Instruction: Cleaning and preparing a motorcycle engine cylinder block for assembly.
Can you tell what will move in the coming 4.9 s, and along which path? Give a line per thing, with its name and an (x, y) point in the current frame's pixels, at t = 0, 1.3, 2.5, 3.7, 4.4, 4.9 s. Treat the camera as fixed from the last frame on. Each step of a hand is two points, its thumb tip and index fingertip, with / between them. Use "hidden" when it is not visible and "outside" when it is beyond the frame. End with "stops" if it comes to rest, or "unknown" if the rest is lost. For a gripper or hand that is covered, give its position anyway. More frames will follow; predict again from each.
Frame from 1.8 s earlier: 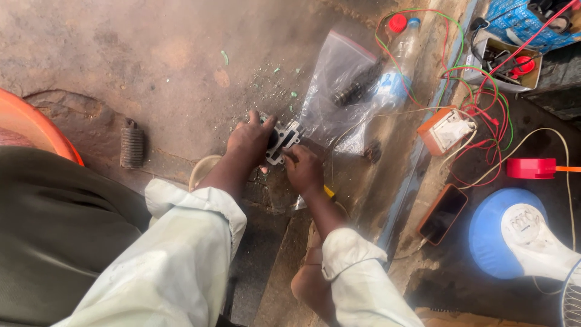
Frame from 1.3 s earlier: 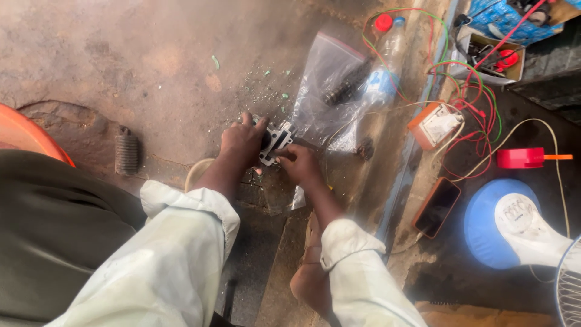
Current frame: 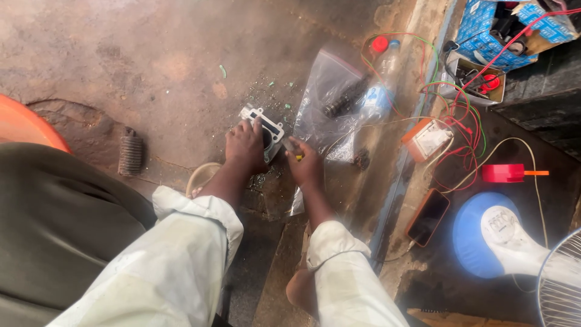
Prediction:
yellow utility knife: (299, 156) (295, 161) (291, 159) (285, 191) (284, 192) (272, 196)
left hand: (267, 169)/(253, 115) (272, 161)/(256, 113) (261, 171)/(265, 119) (261, 166)/(263, 120) (258, 165)/(263, 121) (258, 155)/(265, 119)
right hand: (286, 152)/(291, 137) (281, 159)/(283, 147) (281, 156)/(284, 145) (277, 152)/(280, 141) (277, 150)/(279, 145) (272, 158)/(273, 152)

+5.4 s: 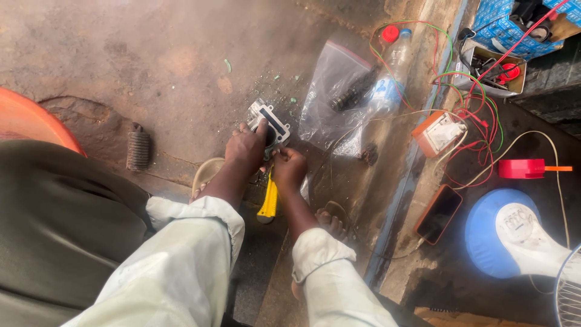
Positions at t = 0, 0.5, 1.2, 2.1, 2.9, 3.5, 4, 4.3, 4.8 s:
yellow utility knife: (271, 191) (272, 194) (274, 201) (279, 193) (284, 192) (296, 187) (312, 172) stops
left hand: (259, 162)/(263, 118) (259, 161)/(262, 119) (260, 155)/(261, 119) (257, 155)/(260, 122) (258, 161)/(260, 120) (265, 164)/(264, 116) (258, 157)/(259, 115) (258, 146)/(261, 114) (253, 145)/(253, 110)
right hand: (275, 151)/(276, 146) (275, 149)/(278, 147) (275, 151)/(277, 150) (276, 147)/(278, 143) (273, 154)/(276, 151) (290, 148)/(289, 145) (292, 137)/(289, 138) (287, 141)/(293, 140) (273, 156)/(282, 153)

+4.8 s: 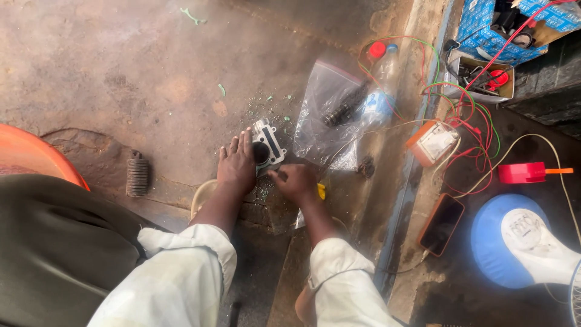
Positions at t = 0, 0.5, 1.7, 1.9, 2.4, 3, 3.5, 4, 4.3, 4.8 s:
yellow utility knife: (309, 185) (299, 170) (283, 166) (283, 168) (285, 168) (286, 167) (287, 162) (287, 167) (286, 166) (284, 162)
left hand: (249, 162)/(247, 128) (243, 161)/(246, 133) (254, 161)/(261, 131) (255, 158)/(262, 131) (252, 159)/(263, 131) (252, 159)/(263, 133) (248, 158)/(252, 131) (252, 158)/(263, 132) stops
right hand: (269, 172)/(278, 169) (293, 182)/(299, 170) (276, 165)/(277, 152) (277, 165)/(277, 154) (278, 166)/(278, 156) (281, 162)/(282, 156) (282, 158)/(284, 149) (283, 161)/(282, 159) (284, 162)/(285, 154) (279, 159)/(281, 150)

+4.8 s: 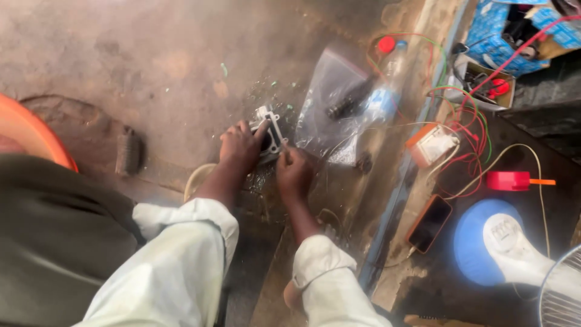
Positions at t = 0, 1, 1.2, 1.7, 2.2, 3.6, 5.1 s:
yellow utility knife: (288, 157) (283, 205) (284, 207) (283, 210) (286, 199) (281, 203) (289, 194)
left hand: (256, 149)/(268, 122) (255, 159)/(268, 123) (256, 157)/(268, 123) (256, 150)/(270, 123) (256, 157)/(269, 126) (254, 152)/(266, 124) (263, 166)/(268, 123)
right hand: (283, 153)/(285, 145) (279, 160)/(279, 156) (273, 162)/(276, 160) (276, 161)/(281, 169) (287, 154)/(292, 152) (275, 164)/(279, 156) (266, 169)/(268, 162)

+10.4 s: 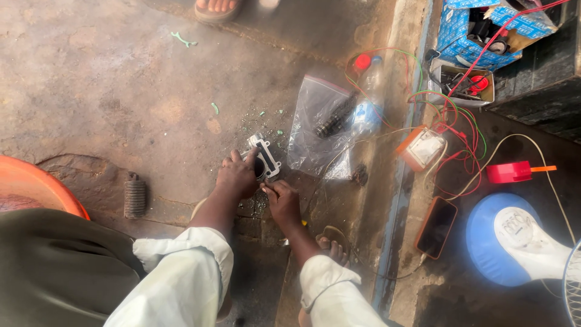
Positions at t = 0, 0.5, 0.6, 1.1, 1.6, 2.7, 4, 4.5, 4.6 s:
right hand: (266, 187)/(264, 180) (266, 188)/(265, 183) (266, 189)/(265, 183) (266, 188)/(266, 182) (270, 192)/(269, 191) (268, 195)/(268, 188) (270, 193)/(277, 183) (266, 194)/(269, 189) (266, 193)/(269, 188)

